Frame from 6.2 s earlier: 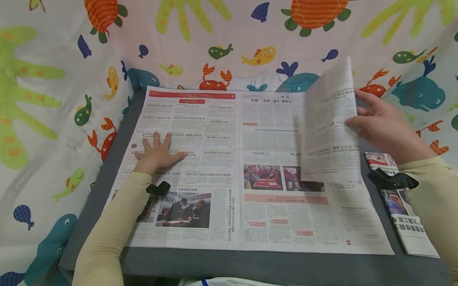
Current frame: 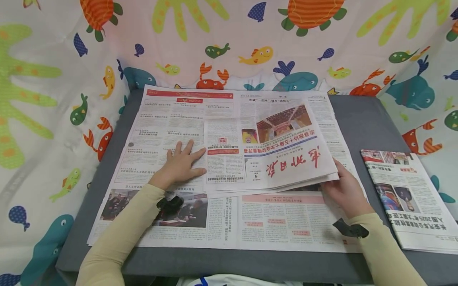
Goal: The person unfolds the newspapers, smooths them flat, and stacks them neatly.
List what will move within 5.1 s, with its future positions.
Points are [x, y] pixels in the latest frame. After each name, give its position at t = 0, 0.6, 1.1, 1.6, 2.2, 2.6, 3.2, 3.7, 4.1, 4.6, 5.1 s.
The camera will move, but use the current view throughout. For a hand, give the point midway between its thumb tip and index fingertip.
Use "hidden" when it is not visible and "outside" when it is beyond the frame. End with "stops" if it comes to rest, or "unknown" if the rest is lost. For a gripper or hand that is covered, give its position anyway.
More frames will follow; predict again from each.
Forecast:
newspaper with red masthead and orange back page: [269, 151] [266, 155] [266, 155] [267, 156] [262, 156] [254, 151] [246, 146] stops
left hand: [208, 159] [205, 154] [205, 153] [216, 146] [232, 152] [230, 162] [248, 178] [265, 177] [269, 178] [273, 180] [274, 176]
right hand: [330, 156] [324, 166] [324, 166] unknown

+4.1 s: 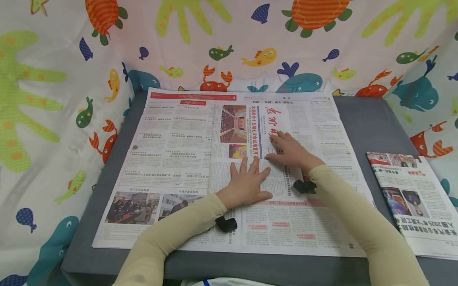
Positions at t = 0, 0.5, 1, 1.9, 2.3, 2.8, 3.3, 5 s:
newspaper with red masthead and orange back page: [250, 148] [250, 148] [251, 148] [251, 148] [252, 147] [252, 144] [235, 138] hidden
left hand: [272, 180] [277, 183] [278, 179] [259, 164] [242, 152] [225, 146] [203, 148] unknown
right hand: [270, 146] [294, 164] [299, 170] [298, 169] [297, 169] [298, 167] [293, 167] [311, 170]

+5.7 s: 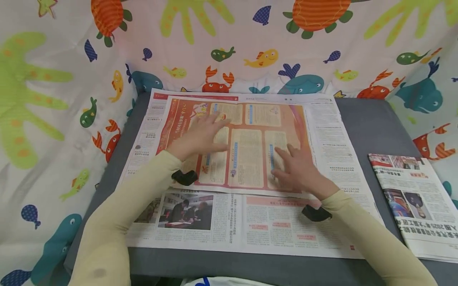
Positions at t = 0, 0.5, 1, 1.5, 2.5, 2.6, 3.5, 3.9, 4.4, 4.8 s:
newspaper with red masthead and orange back page: [235, 143] [235, 144] [237, 146] [232, 167] [247, 163] stops
right hand: [276, 160] [251, 173] [254, 173] [267, 165] [269, 144] [269, 143] [303, 154] [303, 154] [303, 154] [299, 159]

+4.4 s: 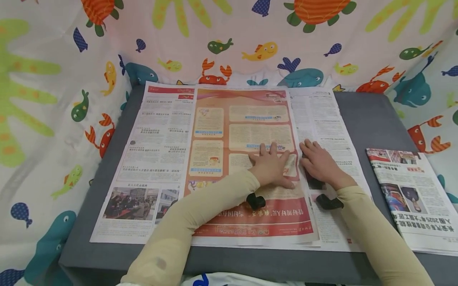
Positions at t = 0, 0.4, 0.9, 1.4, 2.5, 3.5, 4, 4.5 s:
left hand: [293, 167] [289, 165] [288, 161] [273, 141] unknown
right hand: [302, 150] [298, 154] [296, 157] [295, 157] [320, 157] [343, 156] stops

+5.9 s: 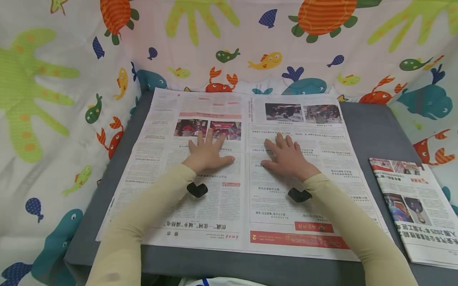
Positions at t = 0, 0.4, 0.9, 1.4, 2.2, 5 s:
left hand: [231, 146] [228, 148] [209, 144] [192, 142] [192, 141] unknown
right hand: [266, 151] [265, 153] [278, 153] [296, 152] [296, 152] unknown

